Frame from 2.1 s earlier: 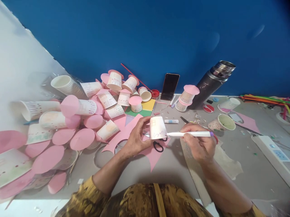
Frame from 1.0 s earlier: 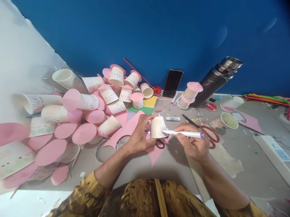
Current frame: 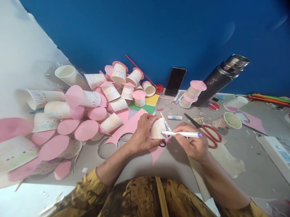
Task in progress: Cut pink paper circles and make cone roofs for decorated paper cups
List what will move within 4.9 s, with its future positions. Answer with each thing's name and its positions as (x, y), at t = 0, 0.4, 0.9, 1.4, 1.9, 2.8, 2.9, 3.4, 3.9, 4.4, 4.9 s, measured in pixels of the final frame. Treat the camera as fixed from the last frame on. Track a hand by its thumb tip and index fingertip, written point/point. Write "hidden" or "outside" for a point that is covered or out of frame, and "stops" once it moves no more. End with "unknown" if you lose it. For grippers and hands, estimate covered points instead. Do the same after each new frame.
decorated white paper cup: (158, 128) (159, 127) (156, 118) (144, 117) (151, 116) (140, 113) (141, 113) (140, 113) (137, 112) (138, 113) (140, 114)
white marker with purple end: (182, 134) (188, 130) (176, 118) (176, 131) (172, 134) stops
long red paintbrush: (141, 71) (141, 71) (141, 71) (141, 71) (141, 71) (141, 71) (141, 71) (141, 71) (137, 70) (152, 65) (170, 70)
left hand: (164, 142)/(162, 118) (162, 138)/(161, 117) (156, 130)/(152, 109) (141, 125)/(148, 111) (150, 125)/(143, 110) (142, 122)/(131, 108) (144, 122)/(132, 108) (142, 120)/(131, 109) (141, 120)/(129, 107) (141, 119)/(130, 108) (142, 122)/(133, 109)
right hand: (176, 134)/(173, 135) (182, 130)/(179, 130) (174, 128)/(172, 115) (176, 138)/(173, 132) (181, 133)/(176, 130) (167, 121)/(167, 122) (171, 118)/(171, 121) (162, 91)/(162, 94) (148, 79)/(149, 78) (155, 77)/(154, 78) (164, 78)/(163, 81)

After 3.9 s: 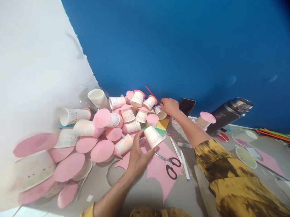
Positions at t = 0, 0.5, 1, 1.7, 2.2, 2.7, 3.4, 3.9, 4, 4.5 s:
decorated white paper cup: (154, 137) (154, 138) (156, 140) (156, 140) (159, 142) (160, 145) (159, 153) stops
long red paintbrush: (154, 97) (167, 95) (184, 101) (188, 103) (210, 134) (214, 150) (209, 156) stops
left hand: (158, 147)/(146, 131) (157, 146)/(146, 131) (158, 149)/(148, 133) (159, 148)/(149, 134) (160, 151)/(150, 133) (162, 155)/(157, 136) (167, 163)/(159, 140) (170, 165)/(161, 142) stops
right hand: (162, 105)/(162, 104) (168, 104)/(167, 104) (177, 106)/(175, 108) (178, 107)/(177, 109) (206, 132)/(202, 134) (201, 150)/(198, 149) (192, 155)/(189, 155) stops

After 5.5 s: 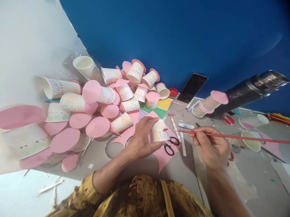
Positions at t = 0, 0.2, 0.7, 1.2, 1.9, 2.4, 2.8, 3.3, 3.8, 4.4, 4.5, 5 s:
decorated white paper cup: (160, 131) (160, 131) (160, 132) (159, 131) (160, 131) (162, 130) (163, 130) (164, 129) (164, 129) stops
long red paintbrush: (224, 136) (225, 136) (225, 137) (225, 143) (226, 141) (228, 140) (230, 138) (233, 138) (236, 138) (244, 139) (246, 139) (252, 141)
right hand: (198, 132)/(195, 132) (198, 133)/(195, 132) (195, 133)/(193, 133) (194, 138)/(192, 137) (199, 136)/(196, 136) (202, 135)/(199, 135) (204, 133)/(201, 133) (207, 133)/(203, 133) (209, 132)/(205, 133) (211, 132)/(207, 133) stops

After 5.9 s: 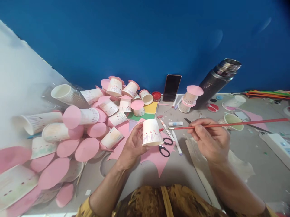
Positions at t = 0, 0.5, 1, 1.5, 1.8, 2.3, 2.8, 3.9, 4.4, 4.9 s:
decorated white paper cup: (152, 133) (152, 133) (151, 132) (150, 133) (151, 135) (157, 138) (157, 141) (151, 136) stops
long red paintbrush: (223, 125) (224, 124) (222, 124) (222, 124) (198, 145) (170, 141) (173, 141) (209, 134) (211, 134) (214, 133)
left hand: (152, 147)/(145, 123) (152, 148)/(146, 124) (153, 147)/(147, 123) (151, 147)/(153, 128) (154, 150)/(153, 127) (152, 152)/(147, 123) (155, 153)/(153, 130) (149, 147)/(147, 127) stops
right hand: (196, 125)/(193, 126) (199, 125)/(195, 125) (198, 125)/(194, 126) (199, 123)/(195, 124) (174, 140)/(175, 121) (160, 152)/(159, 127) (164, 150)/(161, 127) (188, 133)/(180, 135) (188, 134)/(180, 135) (191, 133)/(183, 134)

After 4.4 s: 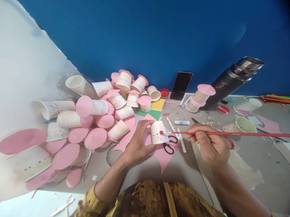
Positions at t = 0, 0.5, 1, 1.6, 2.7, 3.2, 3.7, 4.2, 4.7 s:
long red paintbrush: (223, 134) (226, 134) (228, 132) (232, 130) (243, 130) (243, 130) (235, 133) (230, 133) (231, 133)
right hand: (197, 132)/(188, 133) (200, 131)/(191, 132) (203, 130)/(194, 131) (211, 129)/(200, 130) (219, 127)/(206, 130) (222, 127)/(210, 129) (209, 129)/(200, 131) (202, 131)/(194, 133) (204, 130)/(195, 133)

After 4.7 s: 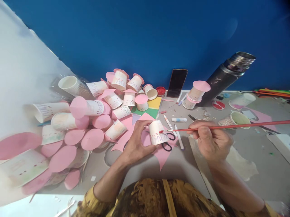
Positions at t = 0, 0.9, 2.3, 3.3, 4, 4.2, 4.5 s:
decorated white paper cup: (158, 133) (153, 126) (134, 116) (156, 127) (145, 119) (144, 119) (140, 115)
long red paintbrush: (223, 127) (234, 116) (165, 66) (165, 66) (166, 67) (165, 68) (207, 69)
left hand: (156, 144)/(154, 123) (149, 136)/(145, 116) (126, 119)/(138, 122) (146, 127)/(144, 133) (138, 124)/(134, 128) stops
right hand: (199, 126)/(190, 129) (204, 111)/(198, 111) (160, 98)/(161, 96) (166, 130)/(165, 121) (162, 69)/(164, 74) (162, 69)/(163, 74) (185, 68)/(186, 73)

